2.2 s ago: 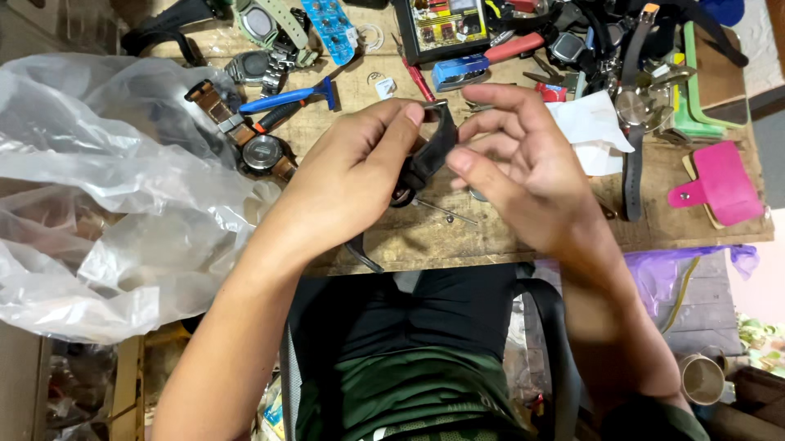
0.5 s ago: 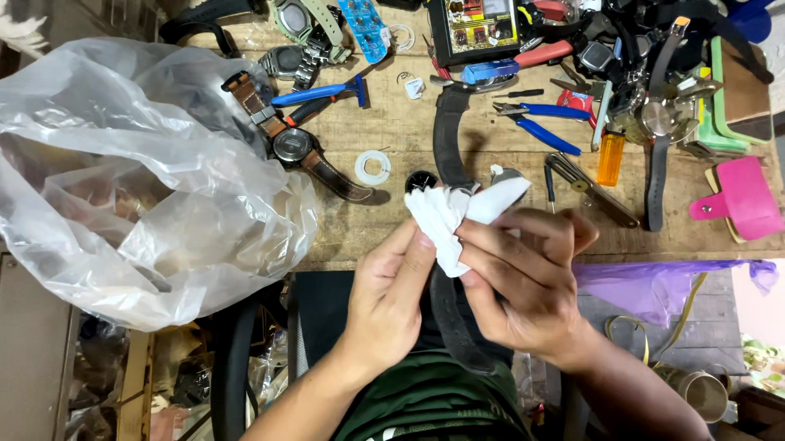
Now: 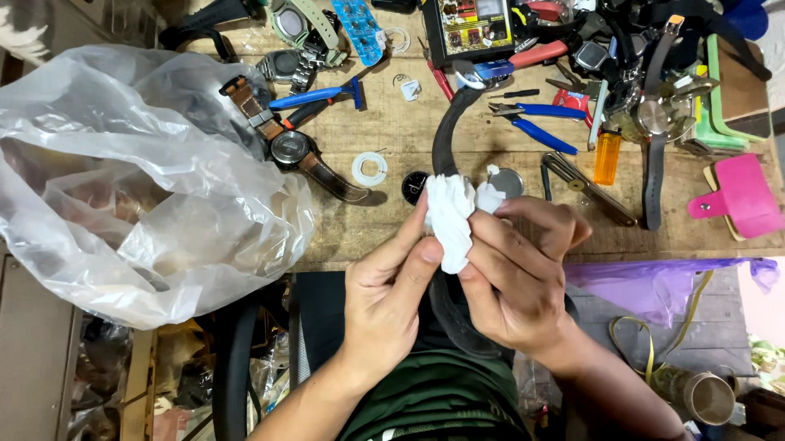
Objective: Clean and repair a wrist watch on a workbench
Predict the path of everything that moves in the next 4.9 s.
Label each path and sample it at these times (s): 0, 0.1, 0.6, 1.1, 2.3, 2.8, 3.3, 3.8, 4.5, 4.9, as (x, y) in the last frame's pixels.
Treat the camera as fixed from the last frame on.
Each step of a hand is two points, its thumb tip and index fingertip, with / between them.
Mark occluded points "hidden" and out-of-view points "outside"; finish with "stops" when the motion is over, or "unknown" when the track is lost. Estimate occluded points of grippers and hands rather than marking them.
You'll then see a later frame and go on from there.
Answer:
silver watch case with black strap: (439, 223) (433, 211) (443, 223) (454, 224) (415, 239) (450, 219) (466, 220) (468, 219) (469, 214) (494, 216)
white tissue: (454, 218) (457, 200) (471, 230) (467, 217) (458, 213) (454, 246) (470, 247) (464, 255) (574, 130) (566, 209)
left hand: (435, 249)/(426, 199) (432, 242)/(418, 189) (464, 264)/(414, 194) (466, 251)/(430, 199) (455, 257)/(401, 198) (453, 266)/(405, 198) (473, 270)/(425, 202) (463, 270)/(422, 201) (478, 238)/(424, 177) (502, 243)/(458, 180)
right hand: (460, 256)/(457, 241) (461, 237)/(455, 223) (493, 249)/(461, 242) (490, 243)/(475, 210) (457, 264)/(461, 252) (487, 299)/(457, 268) (489, 297)/(466, 261) (496, 290)/(465, 267) (615, 184)/(592, 160) (585, 242)/(594, 233)

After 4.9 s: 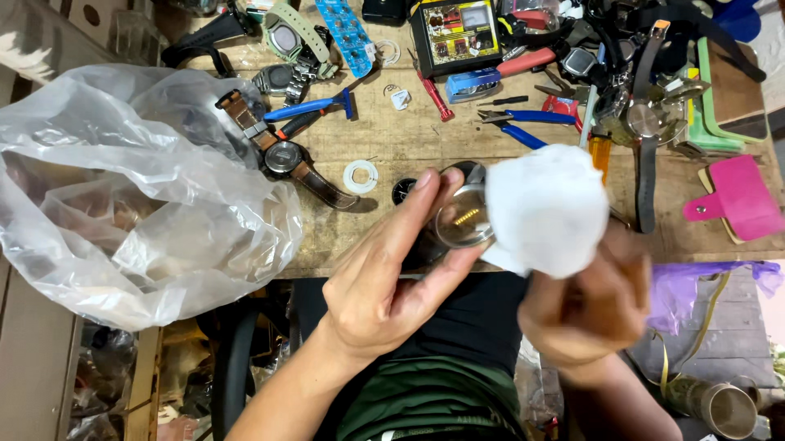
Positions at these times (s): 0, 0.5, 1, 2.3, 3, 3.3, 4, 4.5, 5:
silver watch case with black strap: (465, 217) (438, 184) (489, 212) (468, 211) (471, 142) (373, 76) (354, 89) (350, 94) (345, 100)
white tissue: (546, 211) (453, 216) (491, 241) (490, 250) (516, 191) (602, 129) (568, 157) stops
thin metal rod: hidden hidden hidden hidden hidden (453, 215) (453, 215) (449, 210) (474, 207)
left hand: (476, 244)/(426, 182) (459, 236)/(410, 167) (497, 246)/(472, 185) (475, 237)/(449, 186) (475, 184)/(465, 112) (367, 105)/(373, 42) (350, 129)/(341, 84) (399, 144)/(391, 112) (405, 210)/(406, 164)
right hand: (565, 243)/(573, 234) (497, 229)/(479, 242) (530, 244)/(511, 206) (491, 241)/(483, 205) (530, 178)/(519, 179) (609, 136)/(623, 119) (496, 188)/(491, 178) (462, 223)/(470, 221) (493, 212)/(499, 204)

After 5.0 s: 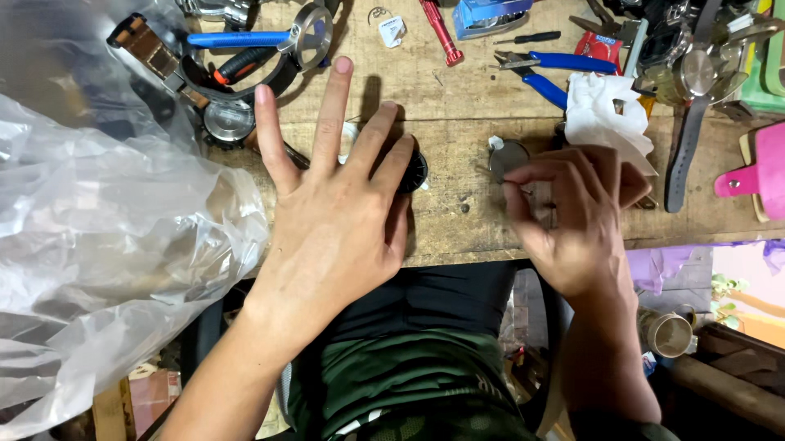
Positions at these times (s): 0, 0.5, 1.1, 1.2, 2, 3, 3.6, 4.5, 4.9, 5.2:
black watch dial with movement: (411, 172) (410, 216) (394, 197) (393, 194) (386, 185) (385, 190) (382, 189) (397, 192) stops
thin metal rod: (484, 186) (511, 180) (490, 160) stops
left hand: (402, 200)/(403, 136) (412, 227)/(391, 200) (407, 213)/(378, 178) (400, 212)/(386, 174) (391, 204)/(375, 167) (386, 199)/(370, 179) (384, 201)/(367, 183) (410, 208)/(381, 178) (410, 207)/(383, 175) (402, 207)/(380, 173)
right hand: (508, 192)/(517, 184) (522, 186)/(529, 187) (473, 179)/(477, 182) (450, 187)/(453, 178) (435, 187)/(447, 187) (426, 181)/(433, 188) (448, 158)/(457, 164) (481, 101)/(469, 95) (488, 117)/(486, 112) (477, 158)/(471, 158)

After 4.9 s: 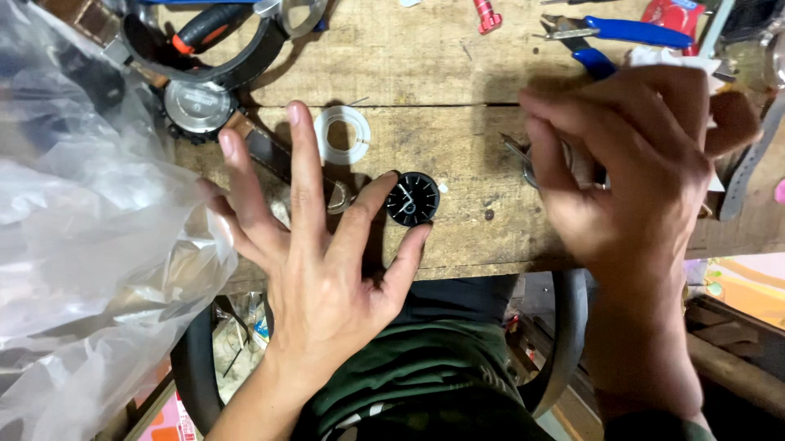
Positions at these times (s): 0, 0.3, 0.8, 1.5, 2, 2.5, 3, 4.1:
black watch dial with movement: (412, 198) (407, 198) (408, 195) (408, 196) (413, 195) (414, 221) (390, 254) (474, 273)
left hand: (427, 223)/(394, 177) (417, 224)/(390, 174) (412, 217)/(395, 176) (413, 219)/(402, 179) (413, 218)/(406, 181) (415, 245)/(400, 193) (393, 283)/(356, 223) (433, 291)/(496, 260)
right hand: (529, 105)/(529, 101) (510, 157)/(503, 157) (501, 150)/(501, 147) (510, 146)/(504, 146) (489, 161)/(495, 158) (577, 161)/(580, 161) (651, 203)/(653, 198) (592, 258)/(596, 227)

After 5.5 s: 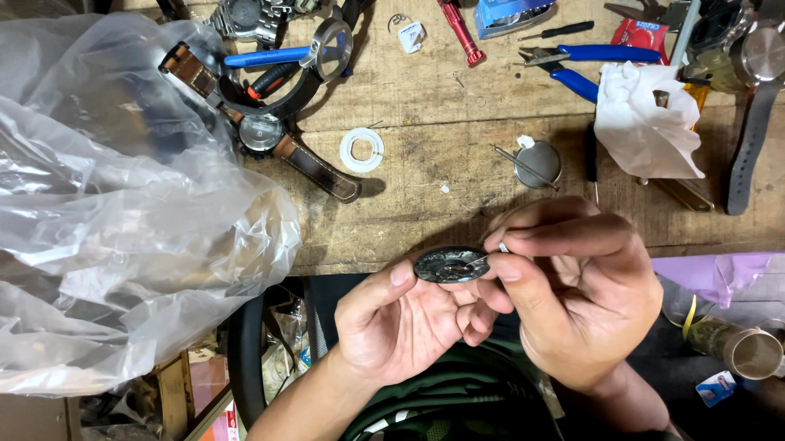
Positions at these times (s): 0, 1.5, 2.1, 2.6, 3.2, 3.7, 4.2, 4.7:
black watch dial with movement: (451, 265) (450, 244) (441, 229) (454, 247) (485, 261) (465, 254) (470, 257) (470, 258)
watch crown with stem: (500, 249) (455, 218) (437, 201) (454, 202) (475, 203) (553, 274) (532, 271) (532, 268)
left hand: (407, 268)/(493, 275) (429, 272)/(477, 237) (396, 229)/(456, 226) (418, 239)/(470, 226) (451, 274)/(493, 219) (432, 284)/(479, 204) (437, 289)/(483, 207) (441, 289)/(481, 207)
right hand: (505, 257)/(528, 245) (463, 222)/(484, 216) (443, 204)/(451, 201) (452, 217)/(462, 204) (473, 209)/(486, 199) (556, 288)/(586, 276) (530, 278)/(570, 284) (529, 273)/(568, 283)

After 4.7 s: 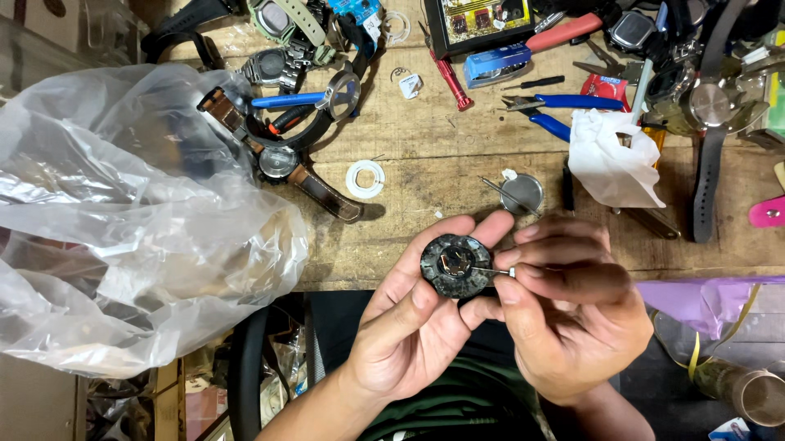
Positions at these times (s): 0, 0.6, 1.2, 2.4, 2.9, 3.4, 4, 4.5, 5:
black watch dial with movement: (456, 266) (457, 269) (449, 286) (458, 232) (440, 223) (425, 210) stops
watch crown with stem: (507, 272) (507, 275) (496, 275) (496, 228) (475, 222) (461, 218) stops
left hand: (430, 290)/(466, 224) (440, 306)/(461, 227) (445, 329)/(444, 249) (439, 259)/(454, 185) (410, 229)/(442, 177) (430, 241)/(419, 179) (426, 237)/(418, 185) stops
right hand: (505, 277)/(535, 284) (503, 283)/(533, 290) (509, 281)/(509, 269) (497, 238)/(513, 226) (473, 226)/(482, 237) (460, 216)/(468, 221) (453, 220)/(468, 212) (449, 220)/(466, 214) (453, 225)/(468, 213)

